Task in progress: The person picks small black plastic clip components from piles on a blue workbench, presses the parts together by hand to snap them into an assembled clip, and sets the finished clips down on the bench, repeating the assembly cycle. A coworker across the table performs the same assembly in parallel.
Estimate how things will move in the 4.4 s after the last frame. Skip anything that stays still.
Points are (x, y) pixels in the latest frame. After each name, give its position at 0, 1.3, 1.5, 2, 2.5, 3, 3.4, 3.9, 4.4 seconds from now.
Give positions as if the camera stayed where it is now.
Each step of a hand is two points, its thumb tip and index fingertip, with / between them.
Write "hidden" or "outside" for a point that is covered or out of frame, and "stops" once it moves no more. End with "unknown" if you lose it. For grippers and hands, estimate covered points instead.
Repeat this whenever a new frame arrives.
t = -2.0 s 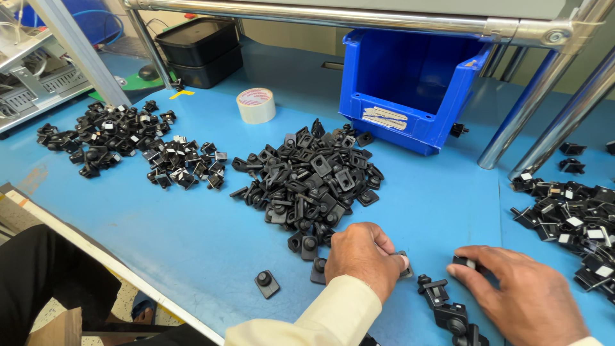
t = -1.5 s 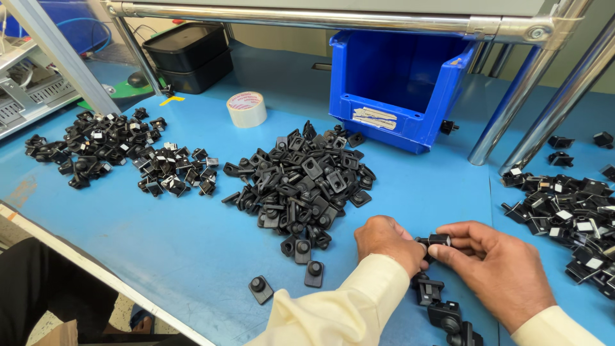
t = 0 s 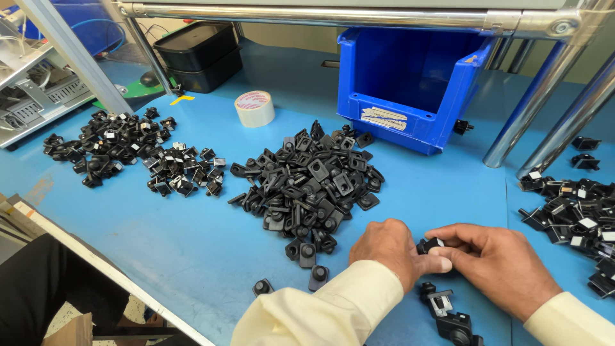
black clip with white label: (431, 245) (422, 236) (424, 237) (410, 230) (424, 232) (428, 230) (424, 233) (413, 233) (426, 237)
black rectangular clip cover: (422, 247) (412, 237) (414, 241) (420, 234) (424, 234) (429, 229) (427, 234) (415, 233) (427, 235)
left hand: (446, 269)/(408, 262) (426, 256)/(410, 225) (424, 256)/(419, 227) (419, 238)/(407, 224) (412, 216)/(435, 233) (430, 231)/(422, 231) (418, 226)/(433, 238) (413, 228)/(419, 236) (440, 239)/(428, 229)
right hand: (438, 251)/(433, 236) (435, 243)/(427, 227) (430, 239)/(427, 237) (437, 226)/(429, 245) (447, 233)/(437, 240) (446, 228)/(438, 239) (449, 223)/(439, 242) (438, 233)/(428, 243) (447, 230)/(439, 242)

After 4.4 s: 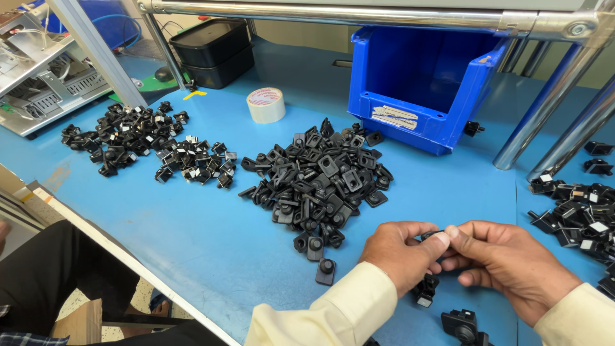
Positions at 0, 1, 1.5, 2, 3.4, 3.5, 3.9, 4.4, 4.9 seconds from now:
black clip with white label: (432, 237) (444, 246) (445, 250) (460, 258) (472, 270) (473, 272) (480, 269) (486, 278) (505, 247)
black rectangular clip cover: (433, 235) (445, 244) (446, 249) (472, 262) (489, 275) (491, 279) (489, 274) (493, 280) (511, 249)
left hand: (447, 239)/(434, 230) (463, 256)/(453, 239) (458, 259)/(453, 251) (472, 266)/(463, 258) (487, 273)/(476, 274) (490, 274)/(477, 273) (500, 277)/(486, 271) (506, 289)/(484, 281) (513, 243)/(498, 245)
right hand: (454, 231)/(445, 243) (465, 247)/(461, 260) (469, 249)/(467, 262) (498, 257)/(493, 266) (519, 277)/(515, 285) (519, 282)/(522, 287) (526, 287)/(523, 293) (527, 294)/(527, 294) (574, 278)/(561, 270)

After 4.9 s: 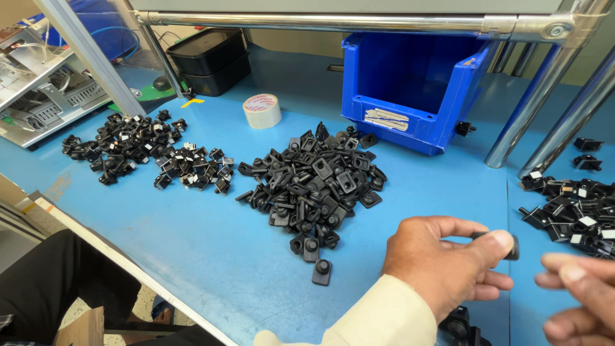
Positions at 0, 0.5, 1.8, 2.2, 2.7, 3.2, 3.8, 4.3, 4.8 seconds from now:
black clip with white label: (498, 243) (524, 247) (493, 234) (511, 236) (512, 250) (500, 244) (494, 252) (496, 261) (506, 272)
black rectangular clip cover: (504, 245) (528, 247) (495, 233) (516, 230) (514, 242) (508, 240) (497, 250) (500, 261) (510, 271)
left hand: (504, 239)/(491, 242) (520, 231)/(510, 243) (507, 233)/(485, 232) (529, 260)/(498, 223) (530, 280)/(508, 233) (525, 257)/(520, 238) (487, 226)/(500, 238) (483, 237)/(482, 242) (490, 250)/(491, 254)
right hand: (571, 273)/(559, 266) (542, 264)/(543, 234) (562, 236)/(534, 235) (563, 243)/(553, 239) (547, 255)/(543, 252) (537, 262)/(533, 266) (507, 256)/(509, 267) (527, 265)/(526, 269) (538, 279)/(542, 280)

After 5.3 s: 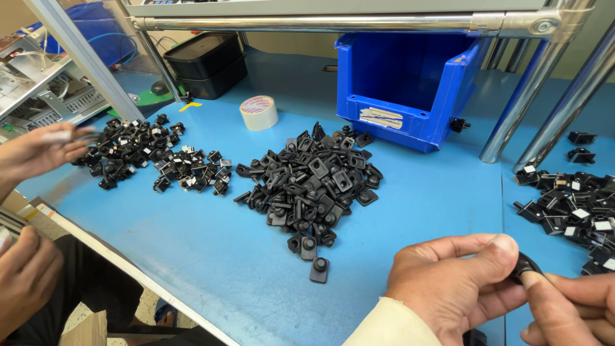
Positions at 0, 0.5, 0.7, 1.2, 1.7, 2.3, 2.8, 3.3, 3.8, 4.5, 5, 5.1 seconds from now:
black clip with white label: (521, 269) (519, 273) (508, 272) (505, 270) (500, 270) (498, 252) (506, 247) (498, 253) (498, 240) (501, 247) (481, 243) (478, 243)
black rectangular clip cover: (526, 267) (522, 272) (511, 270) (508, 269) (500, 268) (502, 253) (512, 246) (499, 251) (500, 241) (498, 240) (483, 240) (481, 240)
left hand: (507, 247)/(503, 251) (506, 246)/(504, 255) (495, 242)/(493, 252) (489, 246)/(486, 258) (518, 265)/(492, 262) (501, 242)/(488, 238) (514, 261)/(505, 234) (527, 270)/(494, 252) (492, 229)/(481, 226) (481, 244)/(478, 235) (493, 259)/(462, 242) (494, 259)/(461, 245)
right hand: (536, 279)/(542, 284) (531, 284)/(537, 292) (524, 288)/(529, 285) (519, 284)/(530, 288) (539, 276)/(531, 277) (547, 285)/(540, 261) (548, 265)/(547, 260) (547, 274)/(544, 268) (558, 272)/(550, 255) (535, 269)/(533, 251) (540, 269)/(522, 255) (540, 267)/(520, 252)

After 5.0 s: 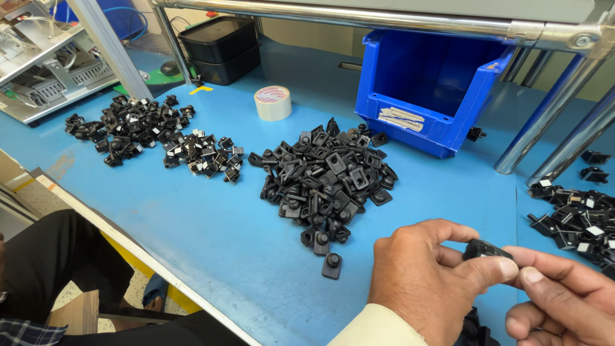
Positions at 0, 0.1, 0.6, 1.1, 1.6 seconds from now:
black clip with white label: (485, 253) (483, 252) (480, 255) (478, 262) (474, 265)
left hand: (508, 269)/(474, 250) (509, 269)/(473, 252) (501, 278)/(465, 241) (481, 288)/(466, 238) (477, 288)/(469, 246)
right hand: (537, 283)/(520, 268) (537, 281)/(518, 265) (520, 286)/(514, 259) (520, 281)/(516, 263) (511, 281)/(513, 263)

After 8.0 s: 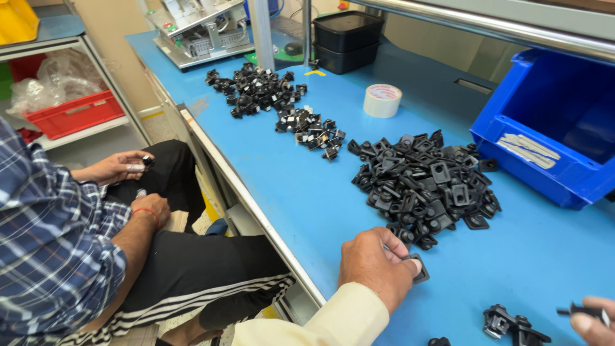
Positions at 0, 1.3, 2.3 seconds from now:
black rectangular clip cover: (416, 268) (494, 291) hidden
black clip with white label: (586, 313) (553, 303) (510, 295)
left hand: (416, 266)/(402, 261) (494, 283)/(477, 281) (484, 293)/(484, 304)
right hand: (583, 298)/(582, 288) (544, 312)/(557, 299) (503, 303)/(522, 287)

